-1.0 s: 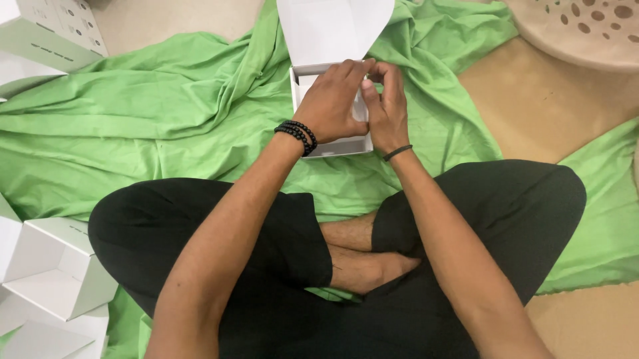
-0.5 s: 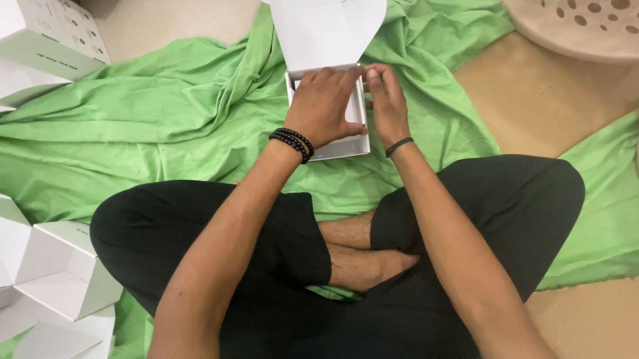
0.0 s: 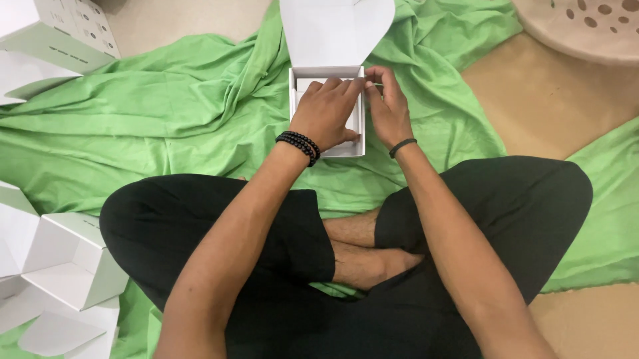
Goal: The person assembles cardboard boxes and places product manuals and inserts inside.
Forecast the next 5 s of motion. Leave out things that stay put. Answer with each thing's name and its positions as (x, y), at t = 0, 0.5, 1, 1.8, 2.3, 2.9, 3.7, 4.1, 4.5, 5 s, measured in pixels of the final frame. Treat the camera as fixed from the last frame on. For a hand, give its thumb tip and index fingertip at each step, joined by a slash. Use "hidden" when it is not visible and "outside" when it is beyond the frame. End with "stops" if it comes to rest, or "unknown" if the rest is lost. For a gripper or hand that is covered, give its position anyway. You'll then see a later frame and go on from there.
white product box with QR code lid: (327, 112) (324, 103) (324, 93) (342, 104) (338, 108) (338, 110) (338, 119) (340, 109) (341, 92) (344, 121)
white cardboard insert with round hole: (308, 90) (340, 99) (332, 79) (341, 98) (338, 106) (338, 131) hidden hidden hidden hidden
left hand: (358, 140)/(358, 83) (329, 120)/(350, 61) (312, 98)/(317, 70) (277, 35)/(298, 38) (260, 35)/(296, 65) (298, 53)/(305, 69) (313, 89)/(303, 74) (314, 91)/(305, 83) (335, 100)/(305, 52) (246, 51)/(253, 51)
right hand: (368, 85)/(367, 74) (355, 99)/(363, 69) (354, 104)/(361, 62) (405, 59)/(386, 28) (391, 74)/(387, 73) (390, 79)/(382, 69) (370, 89)/(373, 69) (361, 97)/(378, 62) (360, 96)/(390, 47) (371, 76)/(354, 70)

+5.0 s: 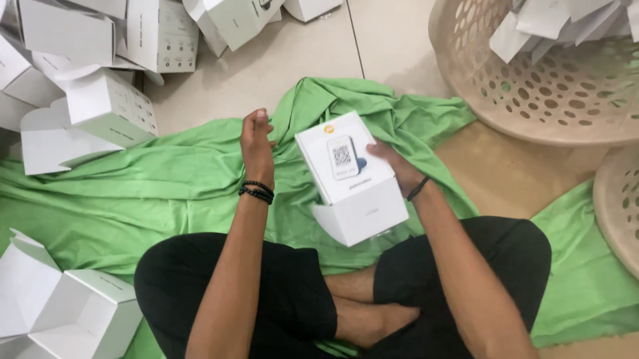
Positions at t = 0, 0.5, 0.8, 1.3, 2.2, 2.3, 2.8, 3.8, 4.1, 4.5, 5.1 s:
white product box with QR code lid: (240, 18) (240, 18) (240, 18) (240, 18) outside outside (378, 172) (373, 182) stops
left hand: (269, 114)/(273, 114) (297, 125)/(296, 121) (312, 125)/(307, 119) (278, 71)/(263, 62) outside outside (410, 104)/(405, 46) (529, 194)/(554, 155) outside outside outside
right hand: (372, 139)/(357, 134) outside (362, 62)/(363, 64) (321, 84)/(322, 82) (355, 96)/(392, 60) (364, 88)/(422, 44) (395, 169)/(405, 139) (559, 144)/(573, 127) outside outside outside

